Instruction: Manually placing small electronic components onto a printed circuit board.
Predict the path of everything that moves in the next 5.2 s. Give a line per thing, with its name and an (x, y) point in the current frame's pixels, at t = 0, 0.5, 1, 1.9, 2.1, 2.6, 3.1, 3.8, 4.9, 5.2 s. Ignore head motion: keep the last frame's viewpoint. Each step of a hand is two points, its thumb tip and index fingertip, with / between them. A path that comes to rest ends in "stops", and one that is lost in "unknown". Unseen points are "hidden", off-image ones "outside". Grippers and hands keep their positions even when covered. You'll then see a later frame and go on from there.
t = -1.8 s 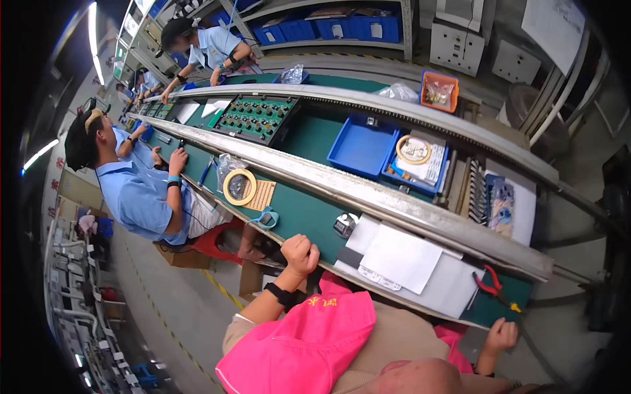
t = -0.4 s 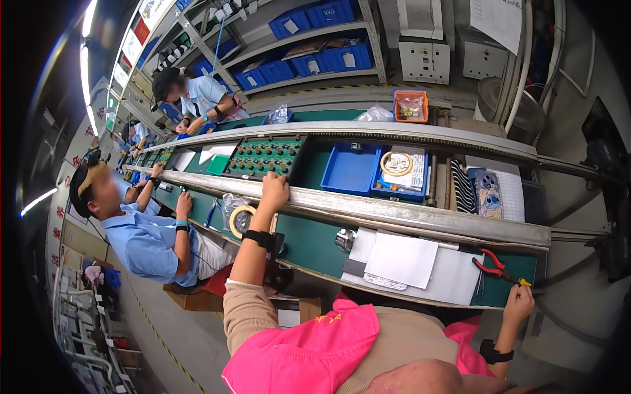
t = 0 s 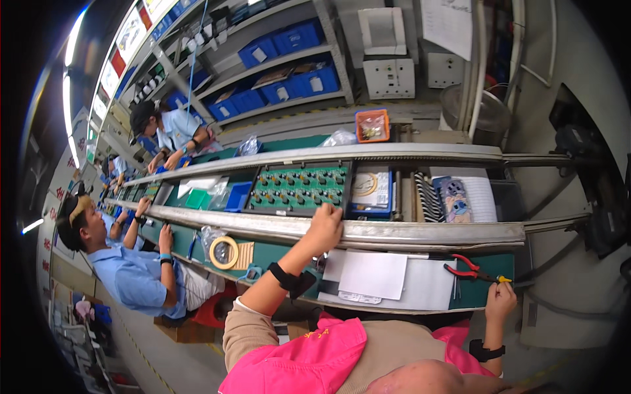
green circuit board panel in black carrier tray: (299, 188) (340, 188) (346, 189) (355, 190) (356, 190) (355, 188) (356, 186) (361, 192) stops
metal tweezers: (456, 288) (456, 288) (456, 288) (462, 294) (463, 296) (463, 290) (449, 279) (433, 172) (433, 186) (433, 184)
left hand: (339, 222)/(340, 214) (393, 227)/(392, 217) (278, 208)/(276, 202) (287, 215)/(285, 212) (288, 211)/(288, 209) (286, 212)/(288, 208) (287, 211)/(290, 207) (294, 209)/(290, 209) (296, 208)/(291, 214) (296, 208)/(292, 214)
right hand: (496, 284)/(499, 293) (493, 284)/(497, 294) (496, 284)/(499, 294) (458, 280)/(460, 277) (461, 293)/(465, 291) (474, 299)/(469, 294) (445, 288)/(446, 277) (423, 177)/(423, 180) (419, 186)/(419, 192) (418, 185)/(419, 191)

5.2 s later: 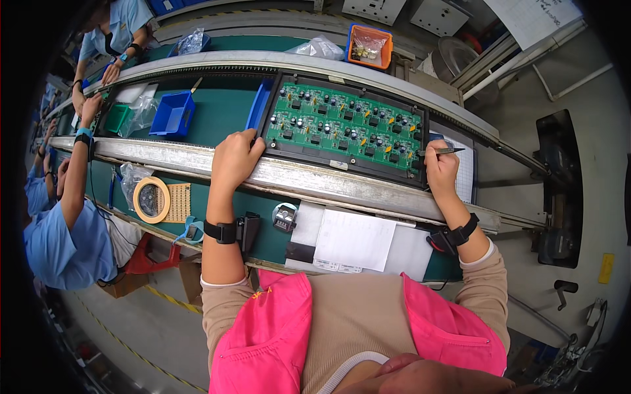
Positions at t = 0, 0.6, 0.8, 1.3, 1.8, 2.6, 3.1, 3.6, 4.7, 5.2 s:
metal tweezers: (446, 151) (447, 148) (447, 144) (448, 109) (441, 105) (444, 108) (437, 112) (440, 112) (444, 107) (422, 100)
right hand: (430, 145)/(426, 151) (431, 143)/(426, 150) (434, 141)/(429, 147) (431, 110)/(427, 115) (427, 109)/(423, 116) (427, 111)/(424, 118) (425, 113)/(424, 119) (426, 116)/(424, 121) (429, 108)/(425, 116) (406, 105)/(405, 110)

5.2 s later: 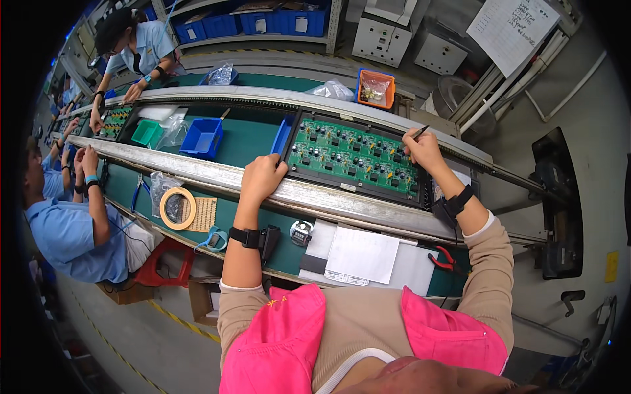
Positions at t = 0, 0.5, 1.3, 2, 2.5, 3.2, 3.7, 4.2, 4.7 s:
metal tweezers: (419, 133) (418, 135) (425, 131) (431, 128) (403, 128) (405, 129) hidden hidden hidden

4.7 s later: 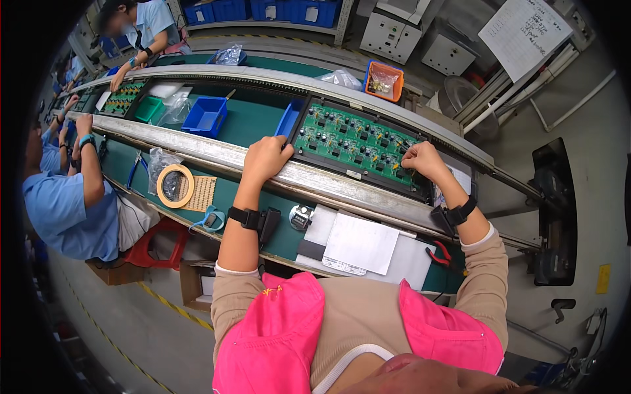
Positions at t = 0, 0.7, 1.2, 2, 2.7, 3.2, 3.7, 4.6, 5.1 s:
green circuit board panel in black carrier tray: (361, 145) (361, 144) (361, 144) (362, 146) (363, 144) (364, 143) (362, 145) (377, 152) (379, 153)
metal tweezers: hidden hidden hidden (388, 119) (392, 115) (395, 116) (437, 151) (424, 147) (425, 148)
left hand: (290, 145)/(281, 149) (290, 145)/(282, 148) (290, 145)/(282, 149) (291, 145)/(283, 149) (293, 146)/(285, 148) (291, 145)/(283, 148) (322, 125)/(320, 113) (377, 135)/(376, 134) (377, 134)/(377, 133)
right hand: (404, 165)/(405, 162) (391, 155)/(393, 151) (388, 156)/(389, 154) (392, 132)/(393, 130) (391, 136)/(392, 133) (393, 132)/(393, 130) (429, 155)/(424, 161) (419, 151)/(416, 159) (420, 151)/(417, 161)

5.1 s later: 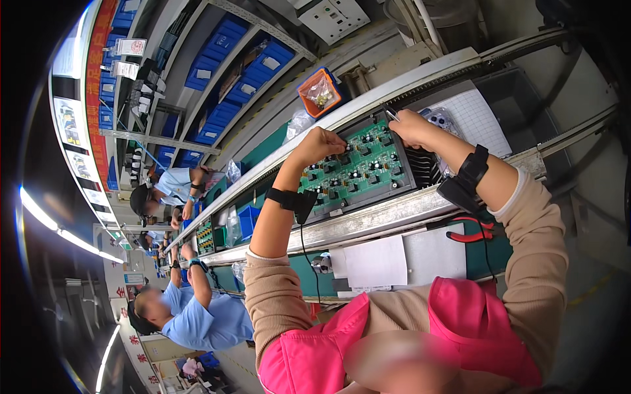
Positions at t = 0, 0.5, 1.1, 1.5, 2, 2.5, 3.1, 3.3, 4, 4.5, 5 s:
left hand: (342, 150)/(344, 147) (338, 147)/(340, 144) (343, 145)/(342, 146) (324, 148)/(322, 147) (328, 154)/(327, 155) (325, 158)/(325, 157) (324, 182)/(323, 183) (328, 179)/(327, 180) (331, 184)/(330, 182) (327, 182)/(327, 179) (312, 188)/(311, 190)

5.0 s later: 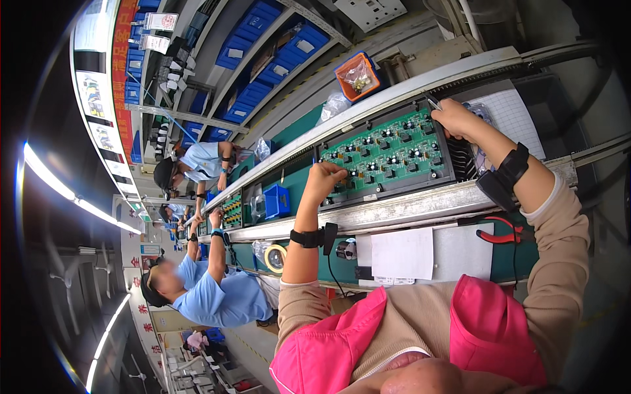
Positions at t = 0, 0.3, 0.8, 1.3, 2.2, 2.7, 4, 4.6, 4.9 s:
left hand: (344, 172)/(343, 174) (347, 171)/(347, 176) (347, 172)/(346, 175) (341, 163)/(340, 163) (342, 150)/(342, 149) (341, 152)/(341, 149) (328, 153)/(325, 156) (329, 159)/(323, 156) (326, 172)/(319, 166)

